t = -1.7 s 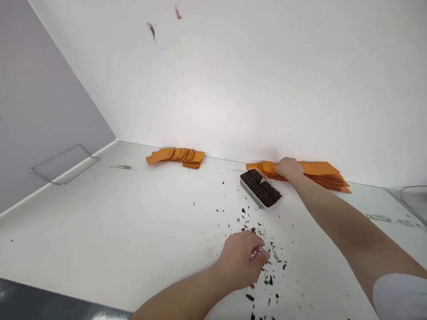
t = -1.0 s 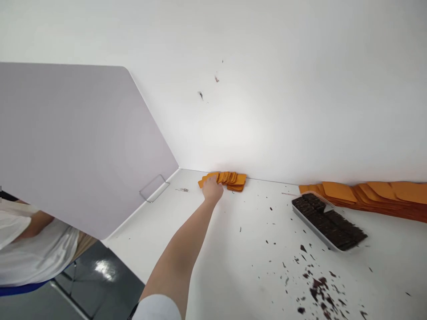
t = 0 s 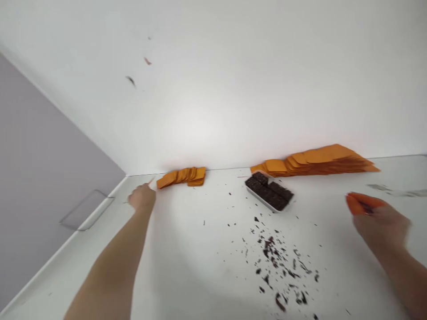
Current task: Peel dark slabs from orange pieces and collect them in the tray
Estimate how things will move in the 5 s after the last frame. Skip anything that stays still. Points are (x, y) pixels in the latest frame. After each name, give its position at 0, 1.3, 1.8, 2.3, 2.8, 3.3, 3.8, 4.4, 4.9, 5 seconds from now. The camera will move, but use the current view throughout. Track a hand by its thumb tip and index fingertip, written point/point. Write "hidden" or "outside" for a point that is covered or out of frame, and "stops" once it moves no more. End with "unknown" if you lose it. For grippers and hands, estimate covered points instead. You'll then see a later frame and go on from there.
orange pouch: (151, 181) (300, 293) (290, 285) (279, 277) (284, 293) (283, 301) stops
left hand: (152, 190)/(151, 188) (284, 255)/(286, 245) (284, 251)/(283, 249) (279, 251)/(272, 254) (283, 265)/(284, 273) (287, 273)/(277, 282) stops
right hand: (351, 201)/(352, 198) (288, 261)/(289, 264) (281, 260)/(290, 267) (283, 258)/(278, 246) (303, 233)/(301, 221) (282, 188)/(282, 182) (278, 181)/(271, 180) (273, 180)/(273, 178) unknown

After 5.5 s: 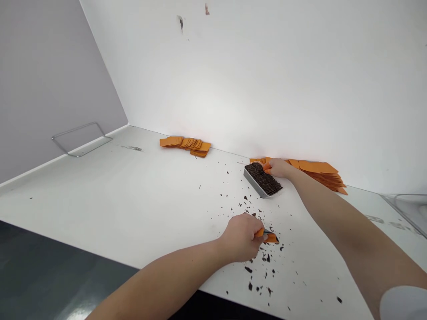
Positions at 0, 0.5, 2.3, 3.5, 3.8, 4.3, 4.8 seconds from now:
orange pouch: (268, 236) (268, 236) (262, 230) (260, 236) (260, 234) stops
left hand: (262, 236)/(255, 240) (262, 236)/(255, 240) (257, 229)/(263, 232) stops

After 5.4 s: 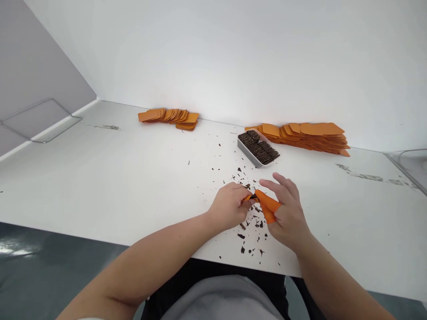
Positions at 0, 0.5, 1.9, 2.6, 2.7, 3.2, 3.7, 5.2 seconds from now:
orange pouch: (249, 198) (250, 200) (256, 192) (272, 183) (287, 172) (279, 126) (272, 128) (273, 129)
right hand: (268, 203)/(255, 192) (262, 200)/(254, 199) (269, 192)/(262, 187) (281, 184)/(272, 182) (294, 173)/(286, 174) (283, 120)/(282, 124) (276, 123)/(281, 123) (296, 145)/(296, 140)

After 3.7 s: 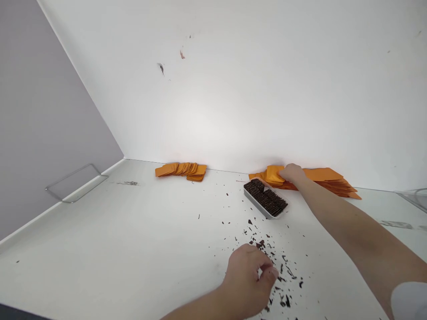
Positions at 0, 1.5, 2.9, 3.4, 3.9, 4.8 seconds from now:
orange pouch: (163, 170) (163, 170) (165, 171) (163, 174) (187, 192) (288, 262)
left hand: (271, 271)/(272, 274) (270, 268)/(273, 274) (167, 177)/(164, 175) (158, 182)/(160, 182) unknown
right hand: (278, 169)/(282, 169) (303, 195)/(301, 189) unknown

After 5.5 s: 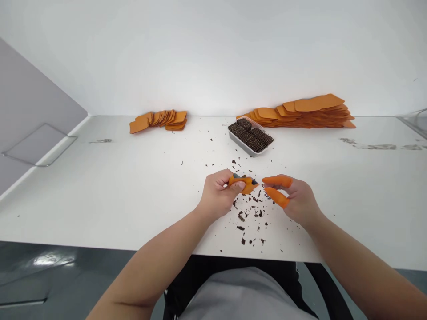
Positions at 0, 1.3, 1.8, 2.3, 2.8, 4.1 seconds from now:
orange pouch: (243, 185) (236, 212) (227, 215) stops
left hand: (245, 181)/(237, 191) (250, 201)/(239, 204) stops
right hand: (265, 188)/(263, 182) (252, 127)/(250, 124) (252, 124)/(250, 123) (248, 128)/(250, 126) (246, 127)/(247, 124) (248, 128)/(247, 124)

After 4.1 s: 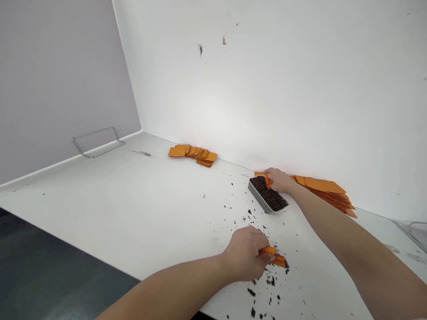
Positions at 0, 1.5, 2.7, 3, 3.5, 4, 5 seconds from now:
orange pouch: (274, 257) (275, 257) (276, 257) (277, 256) (274, 250) (271, 246) (273, 256)
dark brown slab: hidden hidden hidden (268, 180) (286, 181) (304, 251) (294, 263)
left hand: (268, 258)/(261, 259) (267, 257)/(261, 259) (270, 257)/(261, 258) (270, 257)/(261, 258) (268, 249)/(261, 254) (268, 242)/(270, 249) (267, 251)/(280, 251)
right hand: (266, 184)/(265, 180) (264, 183)/(268, 184) (271, 184)/(267, 187) (271, 182)/(268, 183) (296, 178)/(288, 176) (318, 254)/(313, 245) (306, 265)/(303, 255)

